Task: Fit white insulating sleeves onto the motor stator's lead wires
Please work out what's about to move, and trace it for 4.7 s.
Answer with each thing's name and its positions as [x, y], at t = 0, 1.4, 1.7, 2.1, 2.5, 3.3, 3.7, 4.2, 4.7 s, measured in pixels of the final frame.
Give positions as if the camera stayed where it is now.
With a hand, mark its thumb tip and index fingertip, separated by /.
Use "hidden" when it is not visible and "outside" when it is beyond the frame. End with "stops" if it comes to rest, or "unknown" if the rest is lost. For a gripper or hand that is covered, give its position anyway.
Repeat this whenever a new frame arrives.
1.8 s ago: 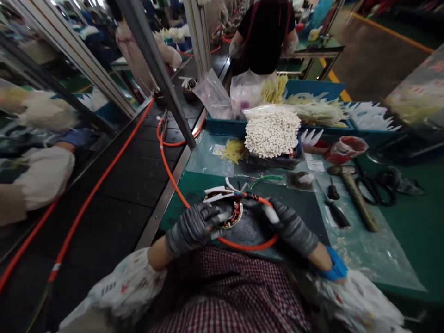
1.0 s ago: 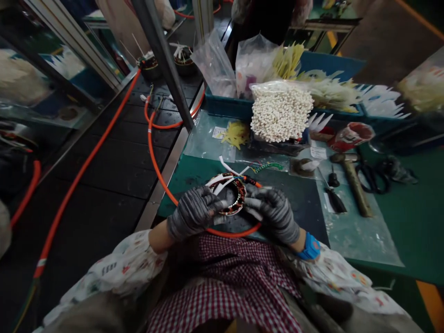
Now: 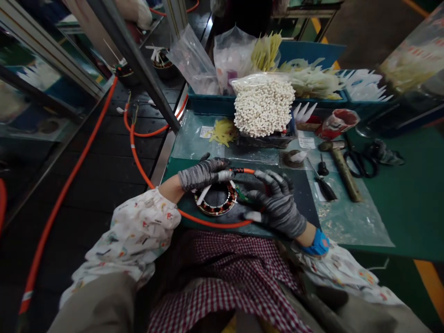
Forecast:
copper-wound motor stator with sleeved leads: [216, 196] [217, 196] [217, 196] [217, 196] [217, 196] [217, 196] [213, 196] [211, 201] [212, 208]
orange power cable: [212, 225] [208, 227] [208, 227] [208, 227] [208, 227] [208, 227] [207, 240] [206, 248] [205, 251]
curved green circuit board: [244, 196] [262, 164] [263, 167] [266, 167] [255, 165] [252, 185] [214, 188] [205, 218] hidden
yellow insulating strip: hidden hidden hidden [202, 126] [248, 164] [257, 179] [224, 183] hidden hidden
right hand: [244, 210]/[246, 195] [255, 172]/[252, 163] [262, 175]/[258, 163] [265, 168]/[256, 167] [249, 167]/[243, 169] [260, 180]/[249, 176] [228, 186]/[217, 190] [209, 220]/[208, 210] [212, 224]/[206, 216]

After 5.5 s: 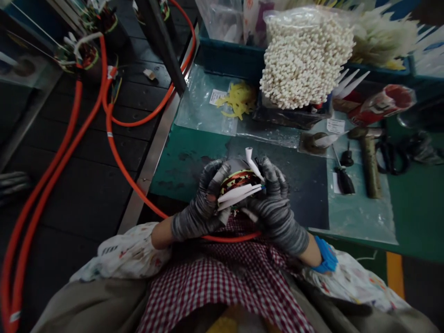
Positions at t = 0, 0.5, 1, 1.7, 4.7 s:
copper-wound motor stator with sleeved leads: [238, 188] [239, 185] [256, 185] [241, 172] [233, 169]
orange power cable: [219, 240] [221, 241] [230, 247] [224, 244] [218, 240]
left hand: [232, 211]/[228, 169] [237, 213]/[230, 169] [247, 200]/[254, 167] [239, 186]/[242, 147] [244, 187]/[245, 180]
right hand: [239, 194]/[260, 162] [240, 195]/[256, 163] [255, 201]/[251, 185] [245, 187]/[237, 176] [234, 172]/[235, 171]

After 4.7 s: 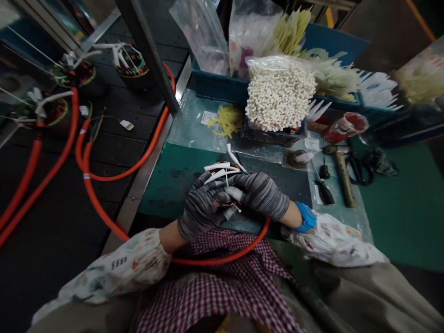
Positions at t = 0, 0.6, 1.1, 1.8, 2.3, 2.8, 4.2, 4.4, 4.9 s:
copper-wound motor stator with sleeved leads: [224, 186] [224, 186] [224, 186] [226, 186] [225, 185] [219, 194] [222, 189] stops
orange power cable: [212, 262] [213, 261] [213, 262] [214, 261] [214, 262] [204, 256] [208, 256] [208, 258] [203, 260]
white cable tie: hidden hidden hidden hidden hidden hidden [237, 222] [232, 226] [225, 217]
left hand: [236, 203]/[236, 197] [234, 207]/[235, 196] [235, 204]/[235, 197] [235, 207]/[233, 197] [234, 207]/[233, 199] [215, 206]/[217, 207] [227, 211]/[222, 203] [224, 208]/[222, 202] [225, 213]/[224, 204]
right hand: [225, 188]/[226, 187] [232, 188]/[225, 193] [234, 192]/[231, 189] [239, 212]/[233, 208] [237, 169]/[233, 164] [211, 176]/[200, 157] [265, 246]/[248, 246] [249, 261]/[230, 248] [221, 197]/[218, 193]

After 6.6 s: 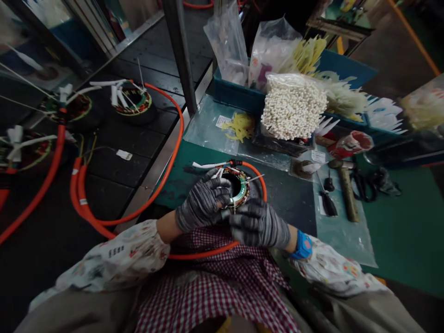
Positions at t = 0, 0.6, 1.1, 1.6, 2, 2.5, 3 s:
orange power cable: [207, 254] [212, 256] [219, 253] [213, 254] [212, 256] [222, 261] hidden
white cable tie: [234, 210] [230, 207] [225, 196] [230, 222] [230, 233] [237, 232] hidden
small white glue tube: [312, 167] [313, 166] [323, 163] [280, 192] [240, 219] [258, 214] [276, 206]
left hand: [231, 207]/[231, 203] [206, 196]/[207, 178] [234, 169]/[231, 163] [226, 186]/[224, 166] [222, 206]/[226, 185] [238, 201]/[244, 182] unknown
right hand: [232, 227]/[227, 228] [320, 167]/[322, 167] [311, 163]/[316, 164] unknown

